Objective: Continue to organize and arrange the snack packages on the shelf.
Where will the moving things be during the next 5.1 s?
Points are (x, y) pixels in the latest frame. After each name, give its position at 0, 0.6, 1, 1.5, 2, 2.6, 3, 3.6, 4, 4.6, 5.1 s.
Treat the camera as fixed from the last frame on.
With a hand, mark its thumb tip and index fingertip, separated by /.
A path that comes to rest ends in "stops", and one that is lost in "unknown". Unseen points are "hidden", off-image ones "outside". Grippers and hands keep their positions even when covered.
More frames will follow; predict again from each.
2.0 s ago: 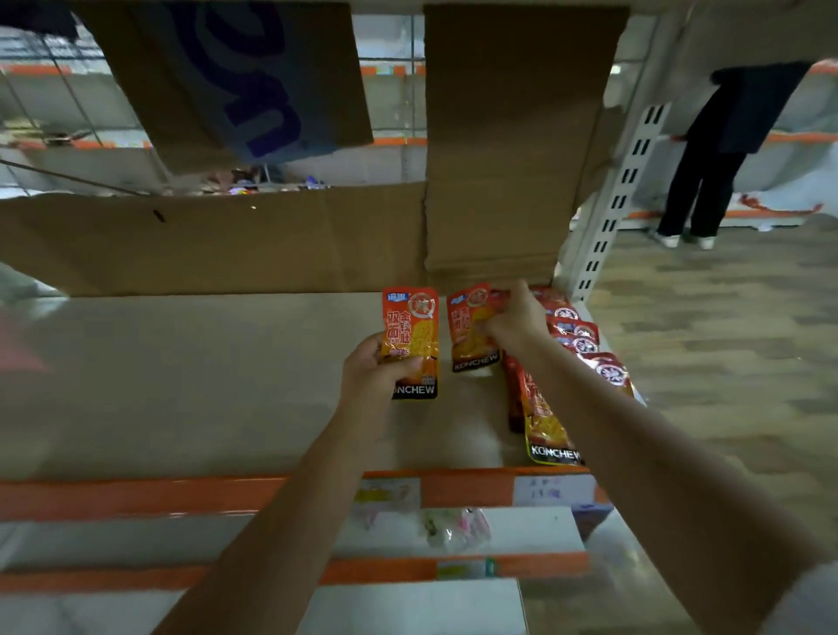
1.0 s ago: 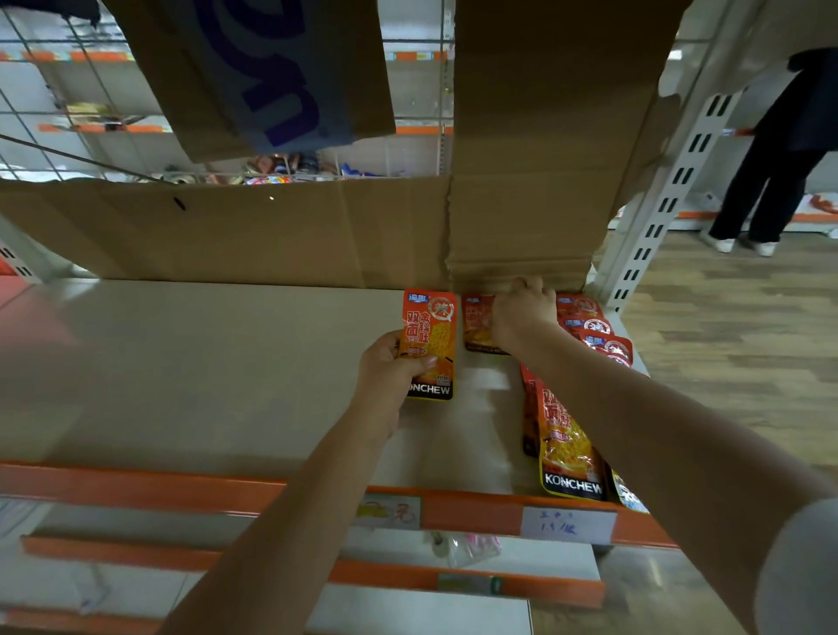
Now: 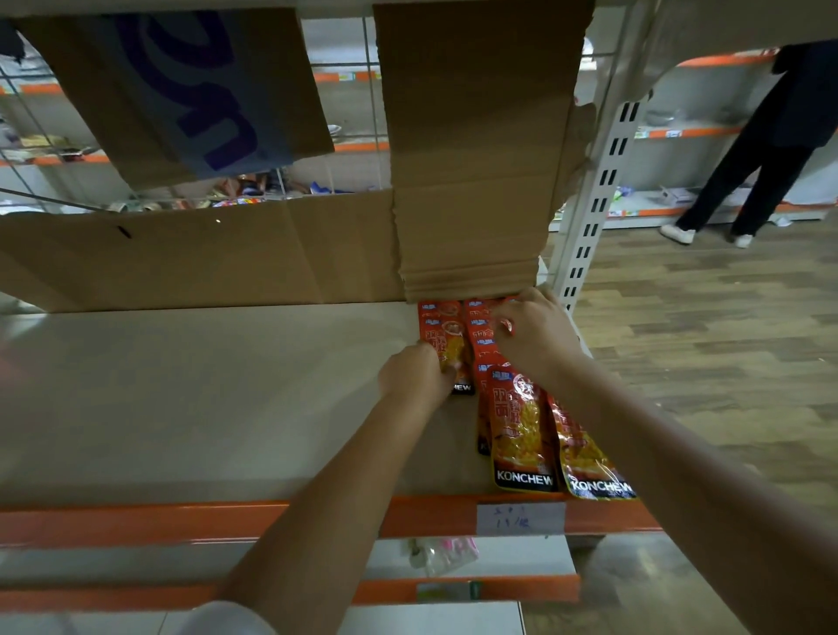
red-orange KONCHEW snack packet: hidden hidden hidden hidden hidden outside outside outside outside outside (30, 423)
red-orange KONCHEW snack packet: hidden hidden hidden outside outside outside outside outside outside outside (143, 410)
left hand: (456, 357)/(428, 356) (338, 352)/(326, 329) (45, 410)/(51, 371) outside outside outside outside outside outside outside (58, 454)/(79, 424)
right hand: (500, 320)/(490, 319) (352, 359)/(344, 334) (105, 401)/(112, 372) outside outside outside outside outside outside outside (123, 420)/(143, 400)

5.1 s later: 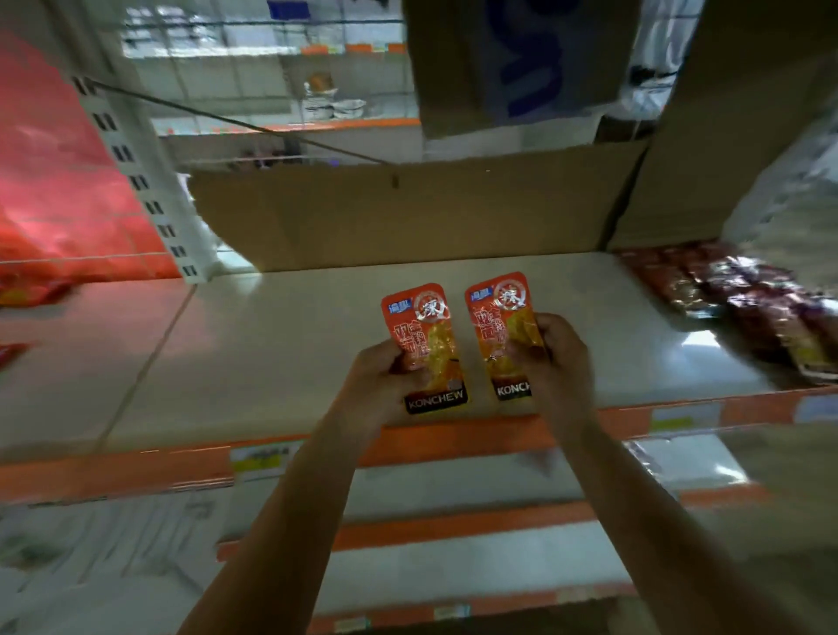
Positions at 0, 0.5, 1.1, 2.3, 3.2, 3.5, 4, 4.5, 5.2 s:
red-orange KONCHEW snack packet: (426, 348) (610, 330) (629, 326) (716, 312) (719, 335) stops
red-orange KONCHEW snack packet: (507, 335) (704, 311) (691, 298) (682, 293) (682, 293) hidden hidden hidden hidden
red-orange KONCHEW snack packet: (8, 355) (8, 355) (8, 355) (8, 355) (8, 355) (8, 355) (8, 355) (8, 355) outside
left hand: (438, 378)/(442, 352) (616, 357)/(614, 334) (635, 350)/(632, 328) (737, 332)/(691, 296) (526, 339)/(513, 311) (320, 363)/(318, 333) outside outside outside
right hand: (502, 343)/(515, 324) (712, 314)/(736, 266) (710, 307)/(708, 301) (782, 353)/(768, 344) (590, 343)/(565, 321) (416, 369)/(402, 350) (113, 407)/(102, 390) outside outside

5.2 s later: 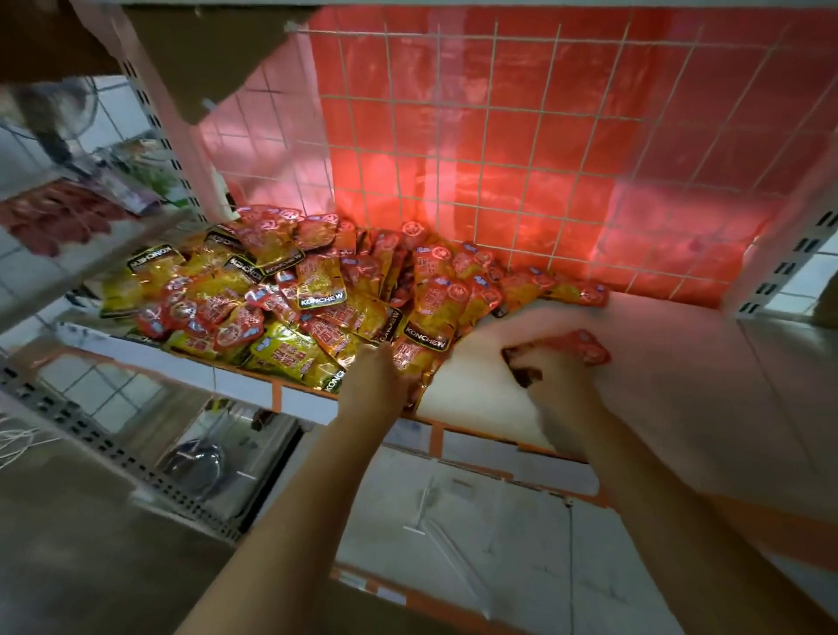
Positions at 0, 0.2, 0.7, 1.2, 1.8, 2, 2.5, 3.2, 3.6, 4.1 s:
red-orange KONCHEW snack packet: (560, 351) (549, 356) (559, 361) (631, 391) outside outside outside outside outside outside
red-orange KONCHEW snack packet: (412, 364) (419, 368) (399, 334) (526, 362) outside outside outside outside outside outside
left hand: (415, 368)/(391, 367) (425, 376)/(404, 369) (391, 337)/(383, 333) (508, 374)/(497, 369) outside outside outside outside outside outside
right hand: (529, 382)/(506, 369) (555, 363)/(545, 357) (552, 358)/(560, 352) (617, 395)/(625, 380) outside outside outside outside outside outside

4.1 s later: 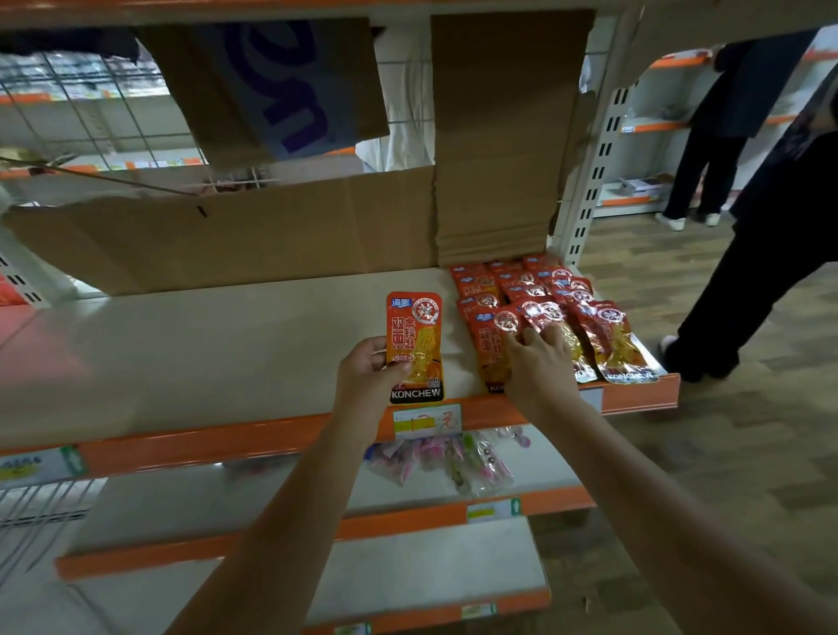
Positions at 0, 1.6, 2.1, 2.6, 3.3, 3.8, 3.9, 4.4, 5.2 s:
red-orange KONCHEW snack packet: (414, 347) (413, 321) (418, 318) (423, 304) (429, 285) stops
left hand: (412, 361)/(403, 342) (409, 332)/(401, 315) (420, 324)/(409, 311) (425, 309)/(413, 299) (422, 285)/(414, 289) (335, 307)/(326, 300) (271, 328)/(265, 317) outside outside
right hand: (513, 366)/(508, 327) (469, 303)/(475, 296) (480, 301)/(474, 305) (485, 284)/(471, 289) (481, 285)/(463, 277) (376, 314)/(357, 298) (322, 326)/(307, 311) outside outside

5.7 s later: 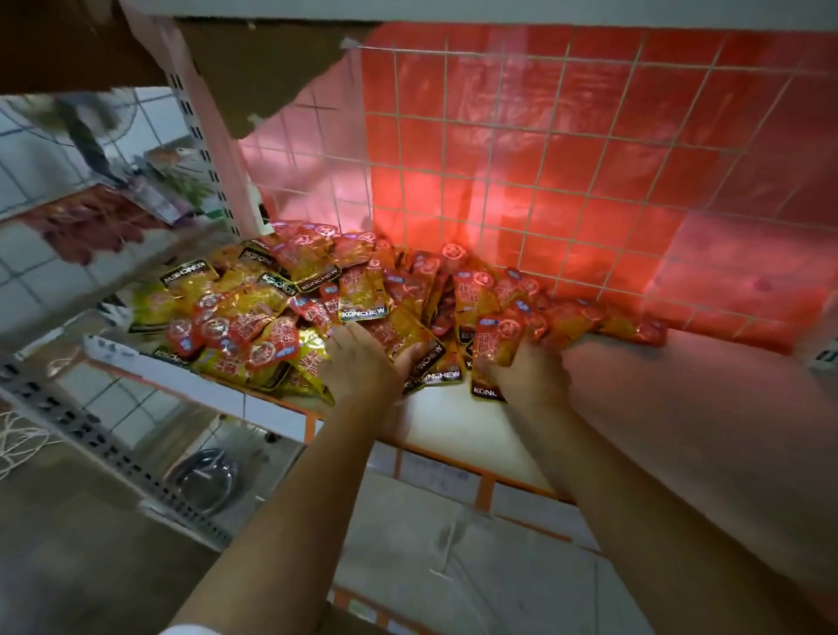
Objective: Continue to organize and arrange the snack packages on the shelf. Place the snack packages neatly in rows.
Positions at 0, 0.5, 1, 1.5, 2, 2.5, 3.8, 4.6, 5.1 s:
red-orange KONCHEW snack packet: (495, 354) (500, 355) (548, 384) outside outside outside outside outside outside
red-orange KONCHEW snack packet: (405, 339) (402, 336) (474, 338) (756, 410) outside outside outside outside outside
left hand: (419, 341)/(352, 329) (412, 344)/(383, 347) (472, 355)/(464, 360) (746, 431)/(761, 433) outside outside outside outside outside
right hand: (473, 361)/(520, 334) (477, 365)/(520, 332) (547, 387)/(565, 347) outside outside outside outside outside outside

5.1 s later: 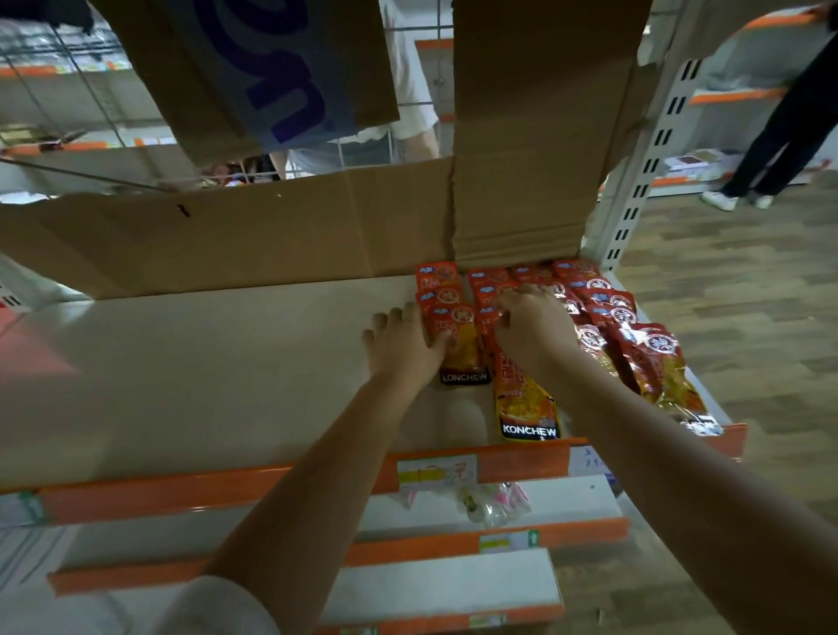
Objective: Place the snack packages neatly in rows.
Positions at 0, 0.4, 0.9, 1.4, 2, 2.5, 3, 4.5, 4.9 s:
left hand: (446, 326)/(414, 308) (467, 325)/(431, 284) (462, 316)/(433, 285) (387, 336)/(374, 299) outside outside outside outside outside
right hand: (505, 317)/(494, 298) (499, 315)/(490, 296) (486, 321)/(477, 301) (426, 338)/(416, 319) (47, 393)/(43, 364) outside outside outside outside

